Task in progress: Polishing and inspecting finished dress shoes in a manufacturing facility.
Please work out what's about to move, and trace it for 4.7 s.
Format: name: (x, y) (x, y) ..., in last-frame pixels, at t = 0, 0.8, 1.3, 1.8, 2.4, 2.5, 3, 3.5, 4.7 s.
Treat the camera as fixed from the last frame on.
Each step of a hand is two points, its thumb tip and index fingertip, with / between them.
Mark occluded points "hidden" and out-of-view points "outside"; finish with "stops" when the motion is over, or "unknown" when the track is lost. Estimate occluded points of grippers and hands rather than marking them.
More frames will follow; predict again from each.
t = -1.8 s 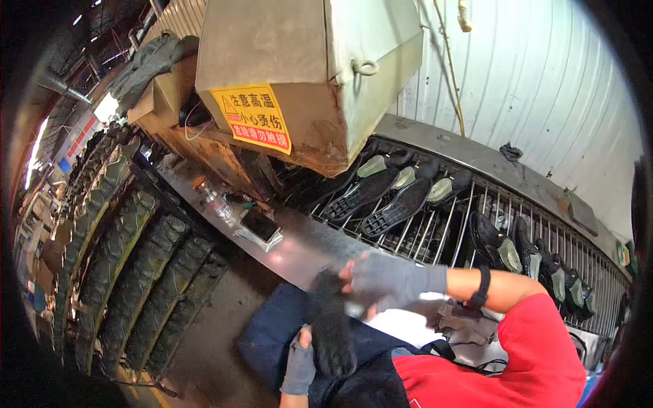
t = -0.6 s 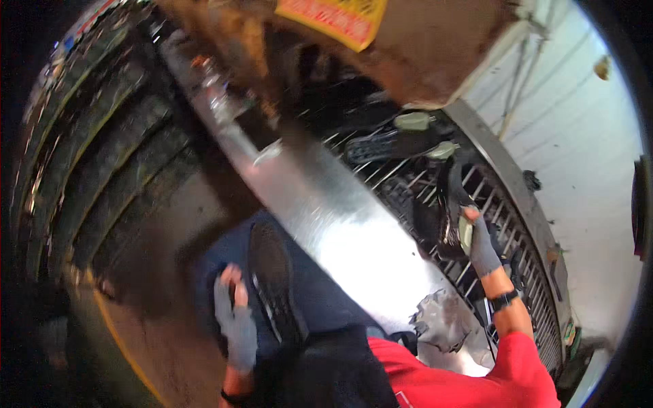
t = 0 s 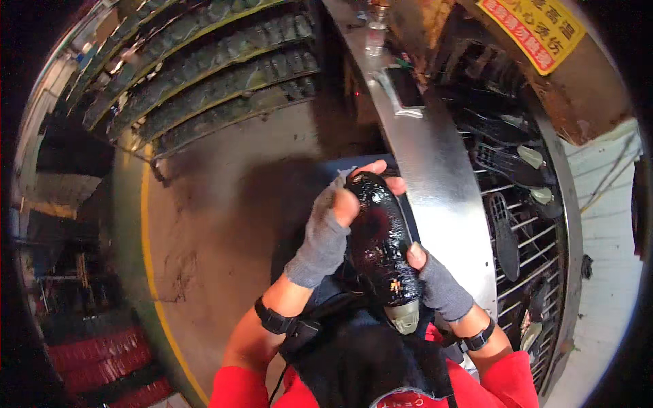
black rubber shoe sole: (357, 230) (329, 211) (339, 227) (330, 214) (374, 211) (388, 215) (366, 226) (370, 288) (362, 231)
glossy black dress shoe on last: (381, 243) (356, 224) (355, 221) (353, 235) (396, 225) (416, 219) (392, 219) (397, 270) (333, 249)
left hand: (334, 188)/(380, 164) (310, 146)/(353, 137) (327, 166)/(364, 153) (363, 271)/(351, 183) (264, 275)/(350, 208) (362, 240)/(368, 177) (364, 222)/(371, 201) (370, 254)/(377, 256) (276, 204)/(335, 201)
right hand: (410, 243)/(378, 254) (394, 221)/(362, 230) (396, 226)/(361, 236) (383, 247)/(361, 268) (465, 206)/(437, 205) (446, 214)/(435, 175) (385, 268)/(387, 207) (386, 328)/(396, 250) (375, 305)/(376, 280)

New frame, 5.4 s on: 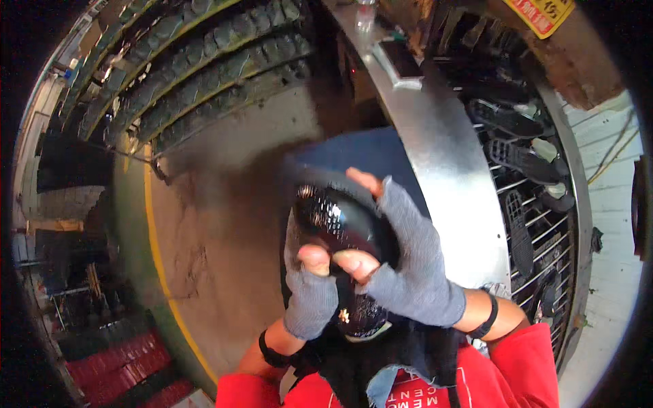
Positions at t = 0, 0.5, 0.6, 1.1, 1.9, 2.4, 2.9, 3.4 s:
black rubber shoe sole: (352, 189) (307, 219) (310, 234) (343, 252) (344, 174) (540, 276) (546, 281) hidden
glossy black dress shoe on last: (345, 245) (309, 314) (307, 340) (308, 256) (402, 143) (558, 279) (590, 278) (590, 278)
black rubber shoe sole: (519, 233) (519, 233) (519, 233) (519, 233) (519, 233) (519, 233) (521, 235) (367, 205)
black rubber shoe sole: (522, 161) (522, 161) (522, 161) (522, 161) (522, 161) (522, 161) (522, 161) (517, 178)
left hand: (309, 246)/(331, 196) (349, 291)/(352, 189) (348, 291)/(351, 204) (333, 150)/(366, 142) (335, 201)/(347, 183) (354, 197)/(360, 197) (349, 195)/(356, 199) (348, 207)/(345, 194)
right hand: (344, 264)/(359, 178) (372, 280)/(345, 216) (368, 285)/(348, 220) (436, 206)/(391, 224) (380, 186)/(379, 202) (551, 285)/(551, 281) (503, 237)/(523, 213) (526, 212)/(529, 189)

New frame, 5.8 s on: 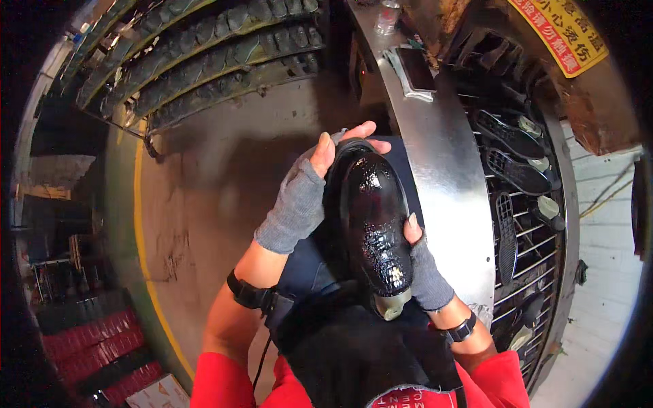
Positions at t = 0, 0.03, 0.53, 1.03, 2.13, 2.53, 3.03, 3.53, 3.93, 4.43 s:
black rubber shoe sole: (337, 204) (334, 204) (339, 207) (340, 195) (381, 218) (365, 248) (363, 308) (335, 267) (430, 204) (399, 186)
glossy black dress shoe on last: (375, 226) (374, 226) (376, 227) (371, 246) (416, 227) (396, 264) (397, 316) (380, 269) (400, 187) (375, 226)
left hand: (320, 129)/(367, 124) (317, 131)/(364, 124) (318, 140)/(366, 132) (377, 255)/(369, 161) (381, 205)/(388, 192) (371, 269)/(364, 217) (362, 247)/(370, 276) (347, 193)/(368, 230) (339, 138)/(357, 157) (307, 211)/(361, 183)
right hand: (408, 213)/(370, 211) (407, 213)/(369, 212) (404, 211)/(367, 210) (407, 228)/(362, 231) (401, 270)/(400, 204) (377, 301)/(387, 229) (379, 355)/(391, 281) (369, 290)/(377, 238) (335, 379)/(325, 310) (360, 252)/(400, 179)

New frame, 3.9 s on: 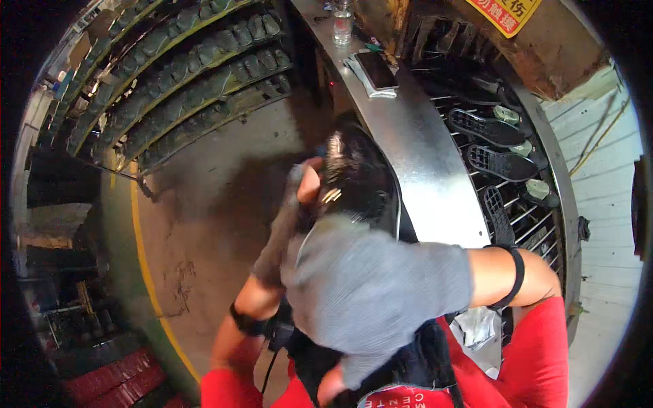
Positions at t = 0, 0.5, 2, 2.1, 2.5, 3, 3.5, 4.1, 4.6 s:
black rubber shoe sole: (391, 194) (353, 180) (289, 177) (291, 177) (353, 165) (536, 272) (550, 274) hidden hidden
glossy black dress shoe on last: (354, 184) (332, 218) (301, 172) (304, 173) (381, 165) (543, 277) (556, 284) hidden hidden
black rubber shoe sole: (498, 217) (498, 217) (498, 217) (498, 217) (498, 217) (498, 217) (478, 217) (353, 224) (354, 223)
glossy black dress shoe on last: (539, 193) (539, 193) (539, 193) (539, 193) (539, 193) (539, 193) (539, 193) (539, 193) (546, 214)
black rubber shoe sole: (501, 163) (501, 163) (501, 163) (501, 163) (501, 163) (501, 163) (501, 163) (488, 211) (501, 229)
left hand: (307, 151)/(331, 165) (284, 221)/(335, 188) (304, 168)/(308, 152) (307, 175)/(314, 163) (320, 198)/(340, 188) (330, 202)/(339, 204) (343, 197)/(351, 204) (350, 221)/(354, 219) (356, 218)/(359, 221)
right hand: (340, 374)/(319, 310) (342, 251)/(368, 177) (356, 189)/(342, 191) (353, 188)/(342, 191) (390, 181)/(384, 193) (529, 283)/(543, 274) (460, 245)/(471, 202) (502, 235)/(500, 215) (557, 211)/(546, 206)

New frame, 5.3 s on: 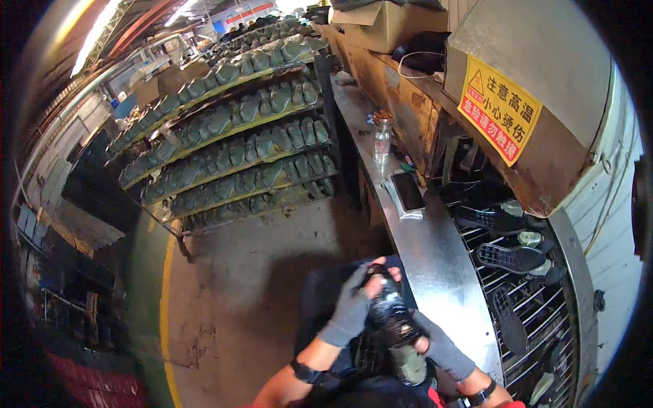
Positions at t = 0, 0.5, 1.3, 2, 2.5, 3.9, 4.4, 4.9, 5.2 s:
black rubber shoe sole: (369, 347) (378, 325) (354, 307) (356, 301) (342, 315) (377, 366) (373, 337) (382, 299) (378, 321)
glossy black dress shoe on last: (394, 321) (419, 311) (373, 316) (369, 320) (356, 330) (396, 350) (385, 331) (359, 309) (350, 329)
left hand: (381, 281)/(383, 261) (391, 280)/(388, 264) (342, 260)/(374, 254) (379, 335)/(372, 277) (345, 351)/(336, 292) (376, 333)/(383, 333) (358, 295)/(376, 312) (341, 271)/(371, 282) (311, 293)/(362, 296)
right hand: (421, 334)/(408, 313) (440, 307)/(417, 313) (402, 309)/(375, 319) (397, 323)/(374, 341) (385, 337)/(372, 341) (392, 390)/(401, 330) (402, 331)/(394, 316) outside/(345, 383) (394, 335)/(393, 339)

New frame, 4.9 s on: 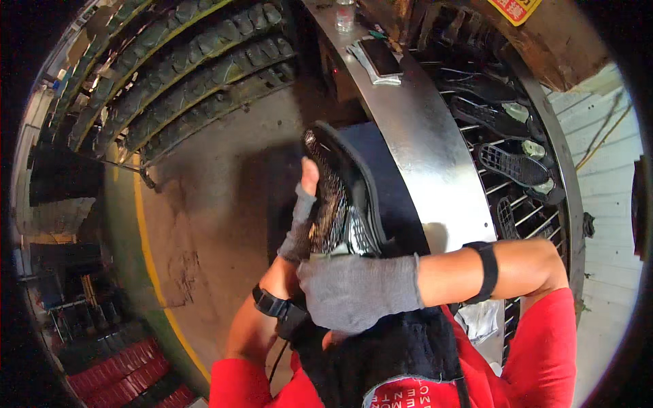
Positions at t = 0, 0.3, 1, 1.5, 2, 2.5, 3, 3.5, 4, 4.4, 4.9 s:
black rubber shoe sole: (365, 186) (359, 214) (336, 169) (312, 202) (336, 235) (314, 177) (491, 193) (546, 271) (546, 271) (546, 271) hidden
glossy black dress shoe on last: (337, 199) (328, 229) (344, 219) (349, 199) (356, 215) (338, 179) (508, 202) (550, 281) (550, 281) (550, 281) hidden
black rubber shoe sole: (506, 219) (506, 219) (506, 219) (506, 219) (506, 219) (506, 219) (506, 219) (514, 241) (387, 198) (362, 201) (366, 202)
black rubber shoe sole: (513, 165) (513, 165) (513, 165) (513, 165) (513, 165) (513, 165) (513, 165) (513, 165) (529, 192) (491, 210) (496, 221)
glossy black dress shoe on last: (546, 190) (546, 190) (546, 190) (546, 190) (546, 190) (546, 190) (546, 190) (546, 190) (546, 190) (546, 190) (543, 220)
left hand: (308, 151)/(349, 164) (273, 186)/(339, 182) (325, 248)/(308, 192) (305, 117)/(350, 122) (325, 165)/(329, 140) (323, 194)/(328, 184) (333, 198)/(346, 200) (339, 194)/(343, 195) (371, 186)/(377, 180) (344, 206)/(348, 199) (343, 202)/(343, 196)
right hand: (329, 342)/(332, 304) (388, 235)/(385, 239) (336, 245)/(345, 143) (389, 185)/(347, 192) (388, 239)/(377, 221) (360, 168)/(355, 179) (506, 210)/(494, 208) (504, 256)/(525, 234) (494, 212)/(504, 179) (508, 229)/(516, 220) (557, 214)/(548, 211)

